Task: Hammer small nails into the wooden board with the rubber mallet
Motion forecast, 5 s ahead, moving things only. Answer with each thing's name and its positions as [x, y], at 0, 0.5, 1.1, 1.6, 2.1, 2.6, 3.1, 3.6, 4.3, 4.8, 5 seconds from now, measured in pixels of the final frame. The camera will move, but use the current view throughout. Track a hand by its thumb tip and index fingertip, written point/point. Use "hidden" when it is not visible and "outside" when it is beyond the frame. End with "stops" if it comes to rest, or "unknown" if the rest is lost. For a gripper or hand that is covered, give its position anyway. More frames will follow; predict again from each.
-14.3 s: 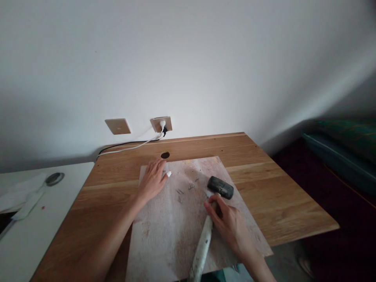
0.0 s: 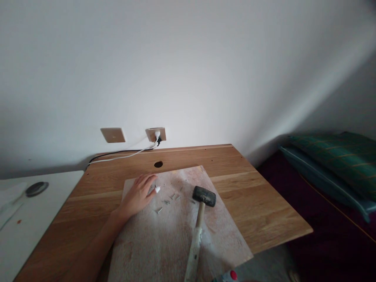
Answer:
rubber mallet with black head and white handle: [199, 226] [199, 226] [199, 226] [206, 223] [222, 206] [221, 208] [223, 207] [220, 204] [215, 197] [213, 198] [212, 197]
left hand: [156, 187]/[159, 178] [156, 188]/[159, 179] [150, 190]/[159, 186] [152, 192]/[155, 196] [187, 177]/[193, 177] [189, 178]/[198, 176] [191, 178]/[198, 178] [190, 178]/[197, 176] [190, 178]/[198, 171] stops

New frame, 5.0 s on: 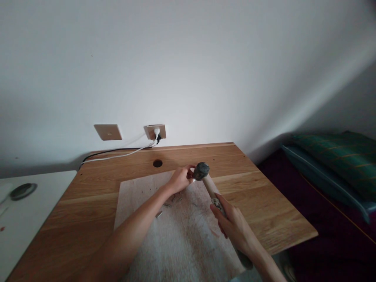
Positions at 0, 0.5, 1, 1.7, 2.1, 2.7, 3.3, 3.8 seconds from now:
rubber mallet with black head and white handle: [216, 201] [218, 203] [220, 206] stops
left hand: [191, 179]/[198, 170] [192, 179]/[198, 169] [179, 191]/[183, 192] [181, 184]/[186, 190] [184, 178]/[190, 178] [183, 180]/[190, 180] [185, 181]/[191, 181] [185, 181]/[189, 178]
right hand: [212, 204]/[210, 197] [213, 206]/[211, 206] [215, 212]/[213, 210] [216, 212]/[214, 212] [216, 210]/[214, 211] [217, 211]/[214, 212] [216, 211]/[215, 213] [215, 211]/[213, 210]

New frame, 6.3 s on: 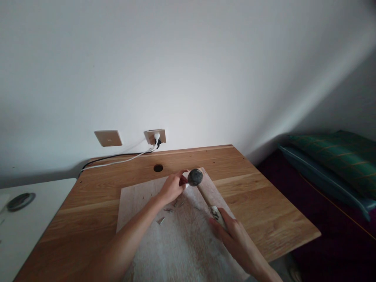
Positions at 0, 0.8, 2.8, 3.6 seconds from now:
rubber mallet with black head and white handle: [214, 211] [224, 209] [205, 211] [212, 212]
left hand: [182, 185]/[190, 173] [185, 189]/[189, 190] [175, 189]/[182, 175] [176, 189]/[182, 178]
right hand: [212, 217]/[211, 219] [221, 214]/[217, 215] [203, 220]/[203, 218] [209, 219]/[208, 221]

